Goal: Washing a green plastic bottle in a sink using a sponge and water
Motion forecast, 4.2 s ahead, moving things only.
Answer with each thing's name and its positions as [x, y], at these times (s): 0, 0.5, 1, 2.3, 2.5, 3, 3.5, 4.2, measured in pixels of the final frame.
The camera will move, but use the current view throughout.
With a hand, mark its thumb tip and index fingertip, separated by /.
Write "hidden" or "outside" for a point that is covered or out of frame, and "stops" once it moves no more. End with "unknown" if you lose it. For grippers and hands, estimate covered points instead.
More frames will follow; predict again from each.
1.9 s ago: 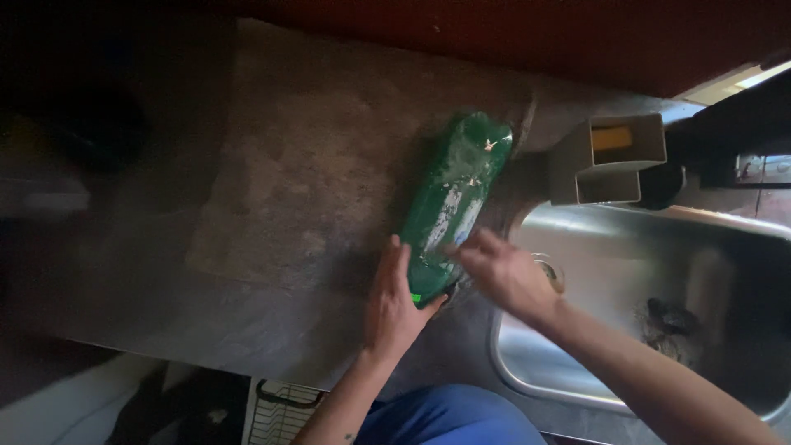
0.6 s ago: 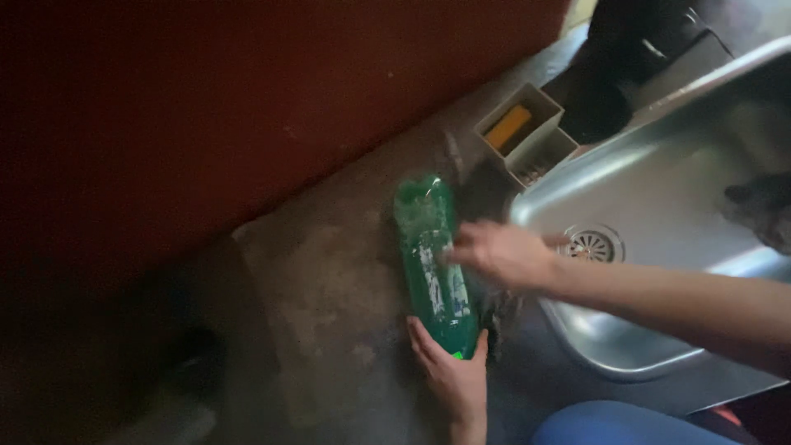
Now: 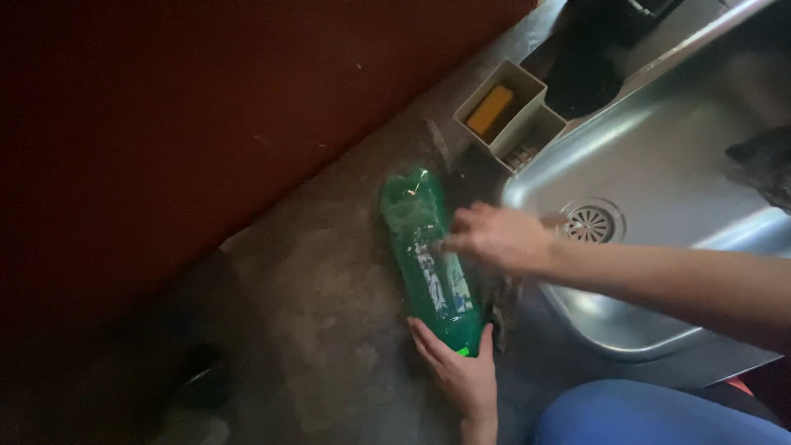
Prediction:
knife with wooden handle: [509, 234] [521, 258] [522, 269] [534, 294] [529, 299] [514, 253] [509, 256] [520, 233]
left hand: [489, 326]/[415, 323] [487, 326]/[414, 323] [486, 326]/[414, 324] [488, 334]/[421, 319] [477, 355]/[419, 318] unknown
right hand: [465, 266]/[436, 263] [475, 280]/[447, 278] [473, 289]/[446, 282] [471, 303]/[461, 295] [464, 306]/[453, 297] [456, 273]/[466, 277] [450, 278]/[456, 277] [451, 255]/[445, 246]

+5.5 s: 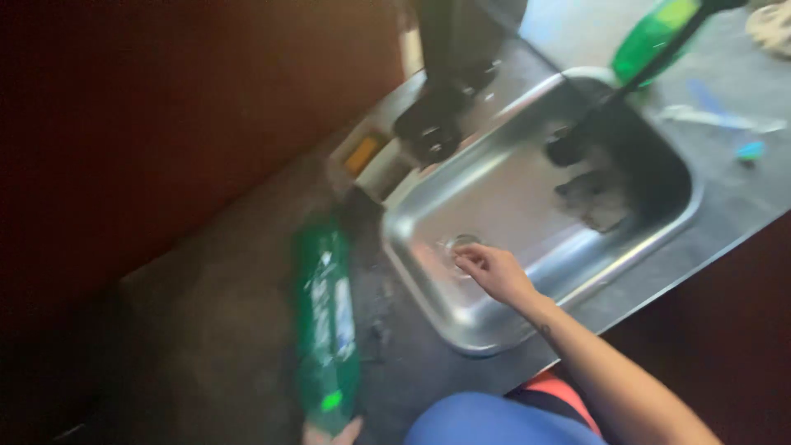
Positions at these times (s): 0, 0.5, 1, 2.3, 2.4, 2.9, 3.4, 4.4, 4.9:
green plastic bottle with blue cap: hidden hidden [571, 250] [556, 216] [551, 217] [548, 215] stops
knife with wooden handle: hidden hidden [571, 93] [603, 190] hidden hidden hidden hidden hidden
right hand: [457, 264]/[455, 256] [581, 217]/[571, 220] [537, 71]/[518, 77] [567, 210]/[539, 207] [566, 205]/[541, 199] [561, 206]/[532, 200] [569, 198]/[530, 202] [569, 220]/[528, 204] [560, 203]/[532, 203]

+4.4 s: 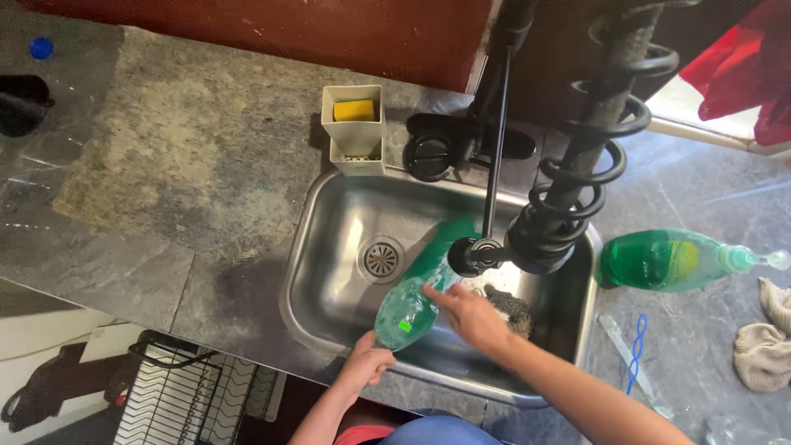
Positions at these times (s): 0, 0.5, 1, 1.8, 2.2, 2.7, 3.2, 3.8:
right hand: [447, 312]/[436, 272] [451, 294]/[437, 274] [453, 288]/[436, 269] [460, 306]/[433, 278] [453, 295]/[436, 278] [455, 282]/[447, 273] [455, 283]/[445, 269] [462, 283]/[454, 271]

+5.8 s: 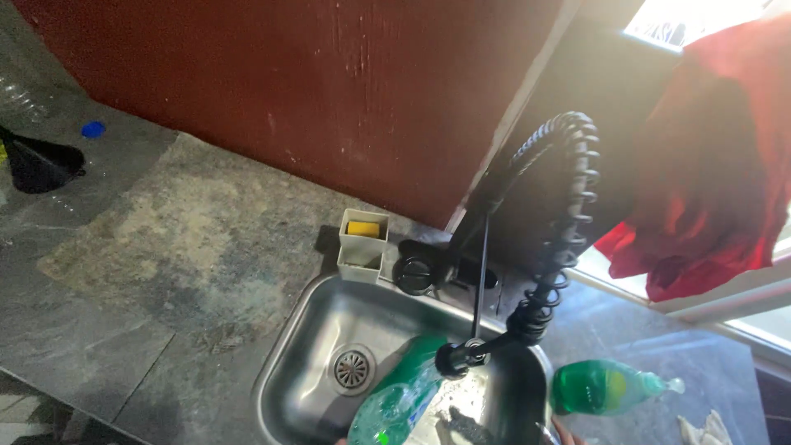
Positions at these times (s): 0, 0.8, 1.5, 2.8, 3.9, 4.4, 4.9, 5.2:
green plastic bottle with blue cap: hidden [402, 393] [394, 398] [399, 390] [374, 401] [375, 398] [373, 403] [374, 397]
knife with wooden handle: [546, 433] outside outside stops
steel wool scouring pad: hidden hidden [479, 417] hidden [378, 410] [401, 402] [382, 422] [404, 398]
right hand: [538, 437]/[544, 420] [484, 284]/[489, 273] [408, 375]/[417, 358] [453, 424]/[450, 415] [394, 409]/[387, 398] [391, 405]/[389, 400] [391, 418]/[384, 410] [394, 416]/[387, 402]

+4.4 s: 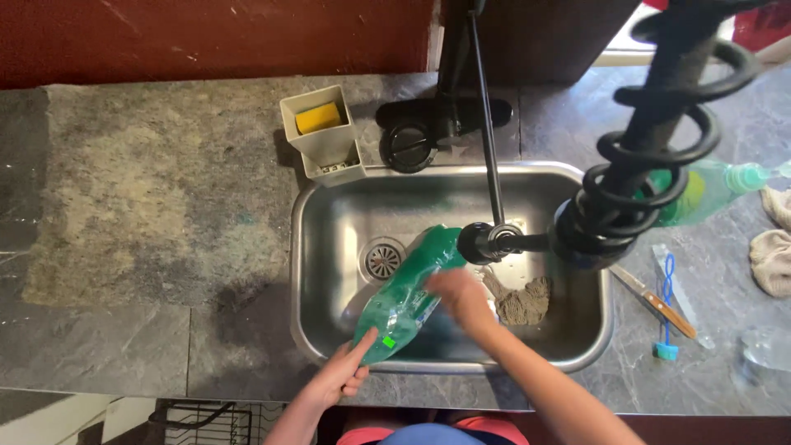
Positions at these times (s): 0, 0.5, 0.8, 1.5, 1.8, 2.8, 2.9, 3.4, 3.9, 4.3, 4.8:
steel wool scouring pad: [436, 286] [424, 308] [439, 278] [427, 301] [436, 293] [443, 297] [446, 279] [444, 274] [443, 303] [438, 308] [461, 261]
left hand: [377, 330]/[379, 346] [378, 334]/[378, 348] [385, 370]/[373, 361] [377, 377]/[369, 363] [380, 378]/[371, 367] [379, 379]/[372, 367] [378, 379]/[369, 367] [379, 378]/[372, 367] [386, 375]/[378, 372] [386, 371]/[380, 367] [380, 376]/[373, 367]
right hand: [427, 294]/[423, 290] [431, 304]/[422, 300] [434, 300]/[422, 290] [439, 290]/[424, 293] [431, 294]/[423, 297] [457, 284]/[440, 283] [453, 295]/[429, 296] [435, 289]/[431, 288] [453, 292]/[445, 285] [451, 267]/[446, 272] [464, 294]/[444, 279]

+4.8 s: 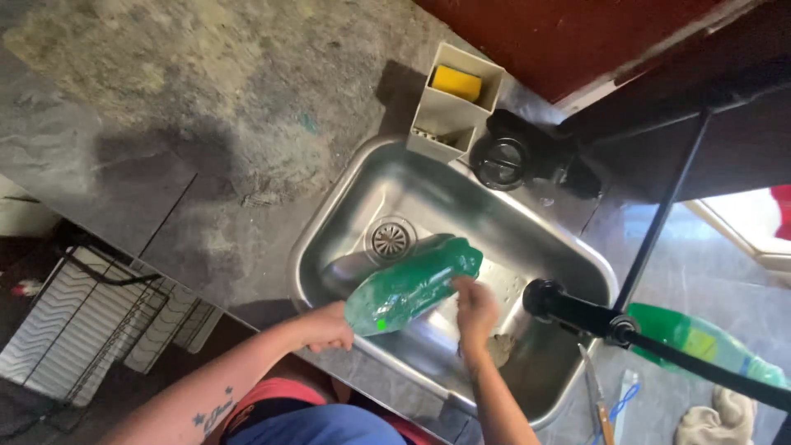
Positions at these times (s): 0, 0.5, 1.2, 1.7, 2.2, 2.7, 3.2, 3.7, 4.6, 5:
steel wool scouring pad: [459, 284] [428, 300] [422, 313] [448, 285] [442, 305] [439, 303] [420, 307] [443, 296] [438, 299] [448, 278]
right hand: [449, 316]/[440, 293] [448, 303]/[432, 291] [436, 299]/[433, 294] [444, 294]/[438, 293] [435, 304]/[436, 302] [428, 306]/[431, 304] [412, 314]/[412, 313] [432, 307]/[425, 306] [430, 296]/[431, 296] [440, 294]/[436, 292]

